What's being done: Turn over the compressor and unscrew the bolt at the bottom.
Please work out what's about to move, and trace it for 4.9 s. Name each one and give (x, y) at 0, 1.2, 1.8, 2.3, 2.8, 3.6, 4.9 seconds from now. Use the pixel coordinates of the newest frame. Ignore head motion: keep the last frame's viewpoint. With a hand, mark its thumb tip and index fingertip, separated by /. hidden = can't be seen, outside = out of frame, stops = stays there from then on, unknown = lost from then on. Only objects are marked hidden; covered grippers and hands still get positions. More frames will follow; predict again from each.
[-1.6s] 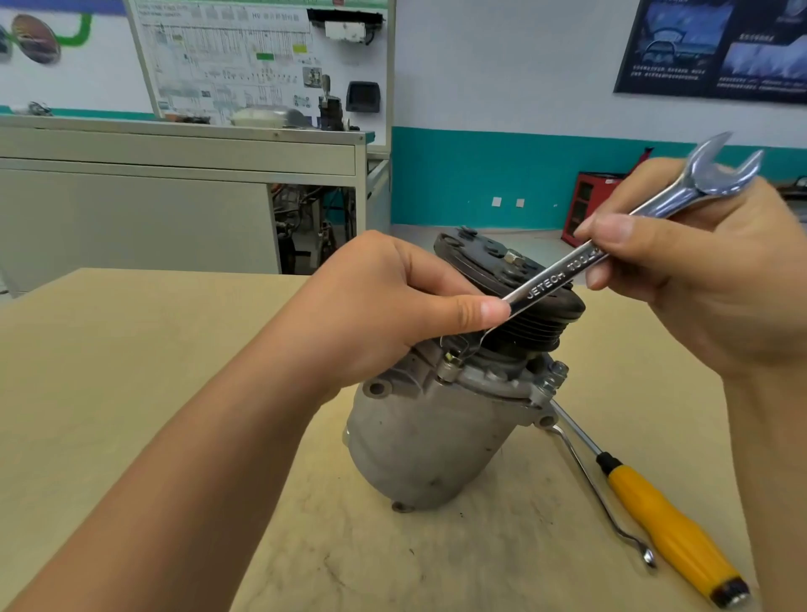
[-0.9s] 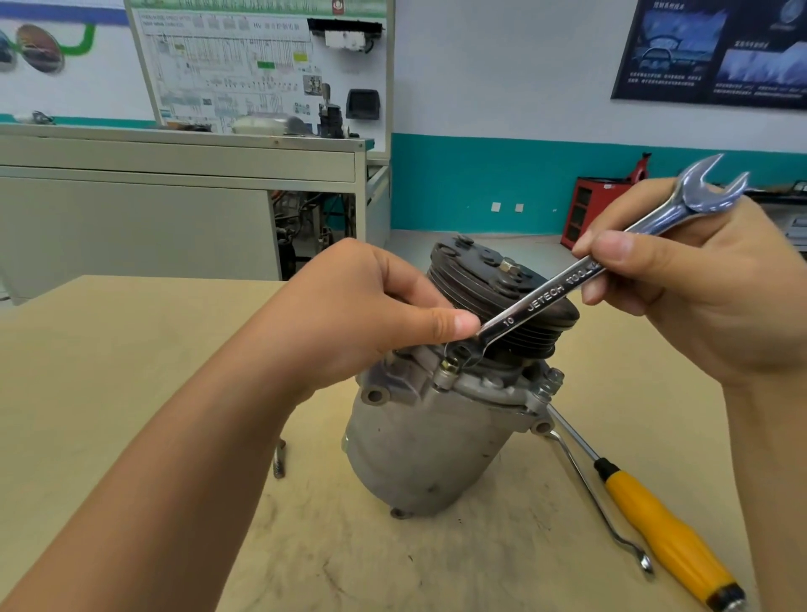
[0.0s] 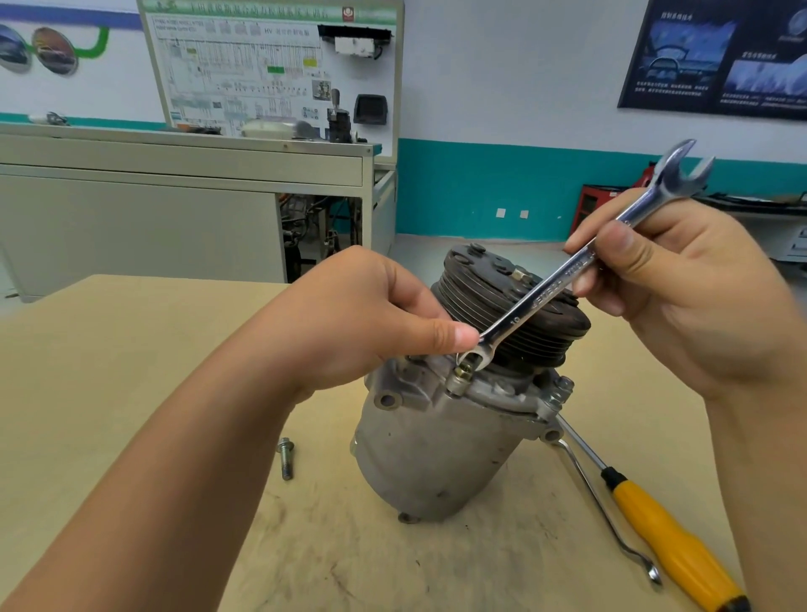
silver open-end wrench: (576, 265) (564, 265) (567, 262) (569, 261) (570, 260) (558, 256) (556, 256)
left hand: (499, 330)/(471, 343) (492, 339)/(469, 353) (503, 344)/(465, 359) (495, 342)/(468, 357) (489, 334)/(459, 355) (489, 344)/(467, 358) (492, 339)/(469, 354)
right hand: (613, 224)/(568, 242) (597, 233)/(555, 249) (600, 226)/(558, 241) (574, 227)/(557, 234) (568, 216)/(557, 238) (567, 181)/(536, 251) (567, 186)/(545, 256)

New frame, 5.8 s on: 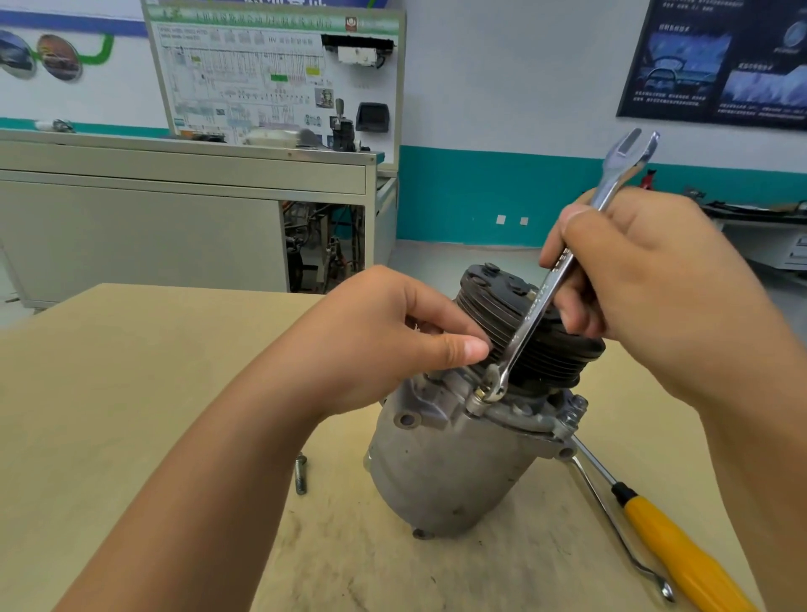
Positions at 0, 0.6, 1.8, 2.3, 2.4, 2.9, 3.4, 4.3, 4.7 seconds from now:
silver open-end wrench: (561, 269) (523, 255) (551, 268) (546, 258) (555, 261) (586, 276) (565, 273) (551, 254) (535, 253)
left hand: (502, 348)/(507, 346) (522, 338)/(521, 338) (555, 303)/(556, 306) (560, 304)/(519, 305) (563, 308)/(544, 310) (609, 338)/(555, 324) (581, 302)/(568, 312) (573, 276)/(530, 283) (558, 266)/(517, 276)
right hand: (557, 208)/(540, 261) (517, 190)/(491, 258) (537, 213)/(524, 258) (560, 182)/(523, 252) (574, 177)/(529, 260) (574, 228)/(565, 260) (547, 197)/(546, 265) (536, 183)/(525, 253) (514, 180)/(507, 252)

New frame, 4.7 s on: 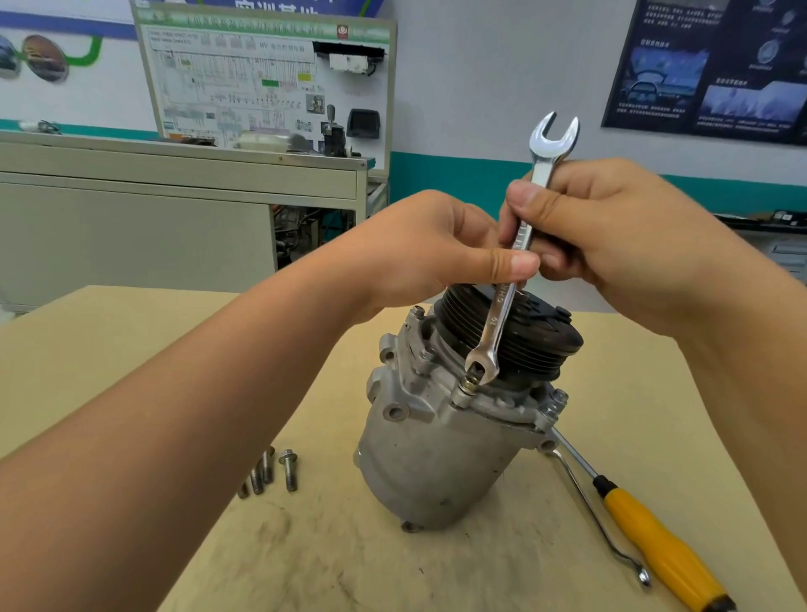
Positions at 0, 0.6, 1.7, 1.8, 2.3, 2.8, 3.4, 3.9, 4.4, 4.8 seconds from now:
silver open-end wrench: (518, 252) (508, 258) (549, 266) (554, 266) (557, 271) (507, 258) (540, 260) (564, 270) (543, 275) (495, 256)
left hand: (539, 264)/(502, 275) (528, 270)/(492, 276) (565, 308)/(541, 313) (572, 307)/(544, 313) (577, 315)/(525, 305) (542, 291)/(526, 292) (565, 309)/(540, 311) (567, 329)/(522, 309) (565, 315)/(540, 308) (528, 304)/(496, 309)
right hand: (498, 184)/(491, 251) (485, 190)/(478, 255) (549, 161)/(524, 258) (549, 171)/(533, 241) (588, 195)/(558, 246) (478, 170)/(484, 227) (555, 161)/(510, 242) (573, 212)/(535, 245) (548, 210)/(529, 256) (469, 192)/(464, 234)

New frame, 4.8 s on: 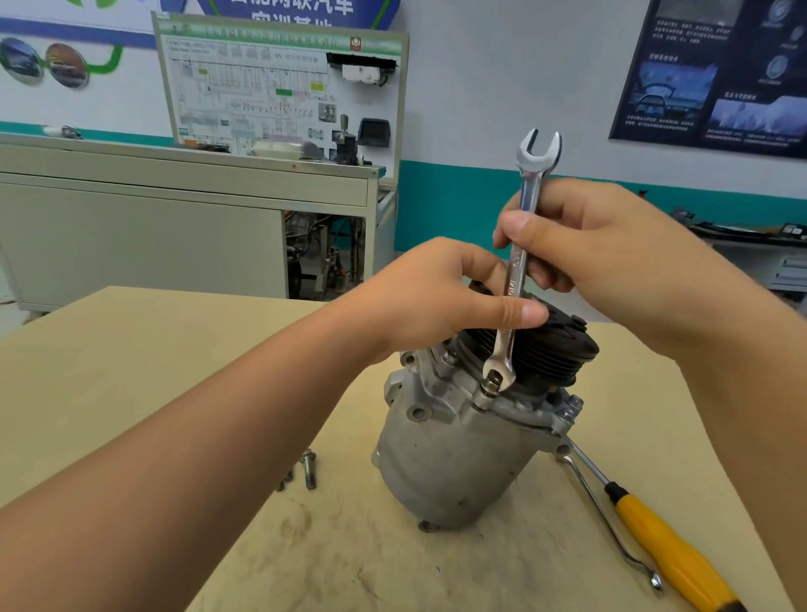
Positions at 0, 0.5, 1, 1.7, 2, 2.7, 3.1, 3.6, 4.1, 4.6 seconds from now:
silver open-end wrench: (517, 266) (604, 299) (551, 279) (609, 302) (571, 294) (607, 289) (606, 302) (609, 303) (550, 273) (572, 304)
left hand: (548, 312)/(516, 317) (596, 349)/(574, 332) (565, 322)/(553, 297) (585, 345)/(579, 337) (569, 340)/(543, 329) (584, 334)/(562, 329) (582, 340)/(564, 337) (584, 340)/(566, 338) (567, 306)/(567, 314) (584, 356)/(552, 340)
right hand: (494, 206)/(489, 246) (654, 204)/(582, 299) (544, 201)/(537, 258) (676, 226)/(602, 303) (597, 221)/(572, 261) (653, 229)/(617, 265) (660, 244)/(617, 276) (668, 245)/(620, 276) (551, 202)/(535, 246) (606, 199)/(557, 284)

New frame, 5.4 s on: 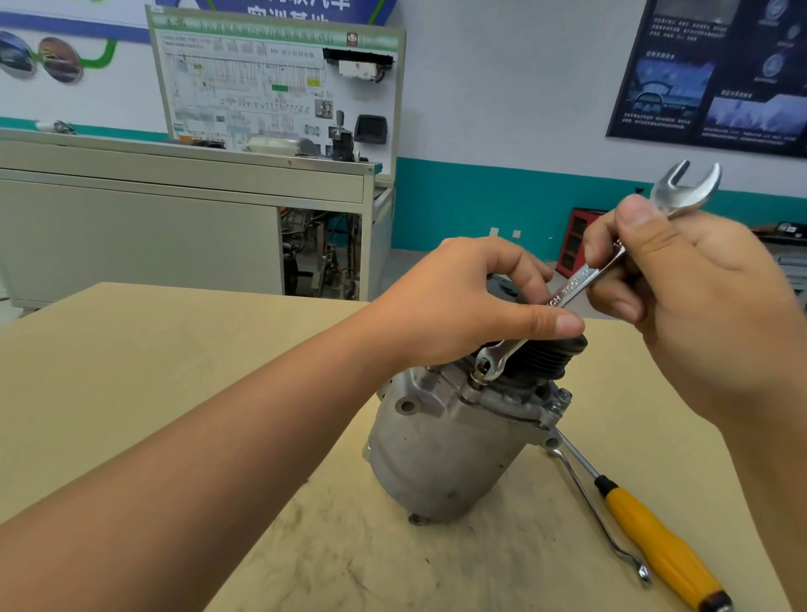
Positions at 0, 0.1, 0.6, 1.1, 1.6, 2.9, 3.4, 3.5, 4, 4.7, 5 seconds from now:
silver open-end wrench: (584, 278) (584, 278) (561, 276) (545, 256) (607, 291) (542, 257) (580, 268) (594, 272) (580, 271) (675, 276) (604, 263)
left hand: (581, 321)/(547, 312) (582, 322)/(545, 313) (581, 313)/(568, 287) (558, 318)/(508, 319) (589, 346)/(588, 344) (562, 317)/(520, 311) (569, 335)/(555, 336) (566, 338)/(570, 338) (593, 335)/(546, 341) (512, 312)/(476, 318) (514, 377)/(498, 361)
right hand: (627, 191)/(577, 263) (623, 195)/(569, 255) (595, 180)/(568, 244) (563, 166)/(532, 224) (655, 218)/(605, 283) (547, 192)/(520, 223) (612, 183)/(558, 261) (614, 205)/(573, 274) (630, 201)/(571, 244) (745, 211)/(686, 240) (653, 191)/(601, 234)

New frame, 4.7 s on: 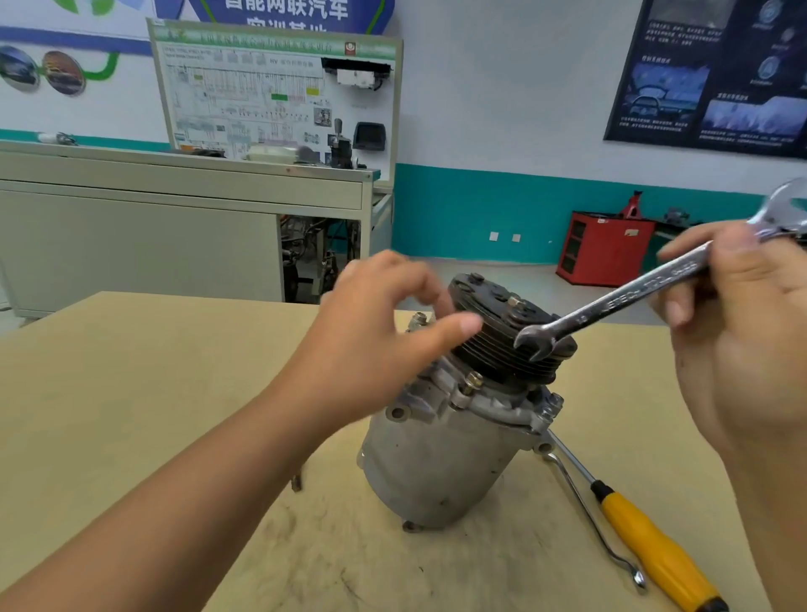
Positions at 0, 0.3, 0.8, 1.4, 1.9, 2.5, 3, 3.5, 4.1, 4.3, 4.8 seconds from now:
silver open-end wrench: (658, 280) (587, 269) (639, 270) (626, 277) (652, 267) (512, 244) (517, 259) (515, 264) stops
brass-tinted hex bolt: (472, 382) (478, 380) (501, 363) (274, 509) (304, 527) (303, 517) stops
left hand: (496, 318)/(463, 324) (502, 383)/(486, 367) (520, 372)/(484, 374) (279, 485)/(286, 499) (300, 495)/(316, 505) (453, 236)/(485, 251) (467, 303)/(475, 302) (462, 319)/(458, 324) (458, 329)/(457, 330) (504, 288)/(496, 272) (544, 279)/(527, 318)
right hand: (726, 216)/(667, 244) (632, 197)/(583, 240) (682, 204)/(631, 240) (665, 201)/(613, 247) (694, 194)/(682, 216) (535, 177)/(519, 211) (539, 196)/(522, 224) (540, 201)/(519, 231) (538, 213)/(519, 231) (538, 211)/(516, 230) (607, 179)/(536, 196)

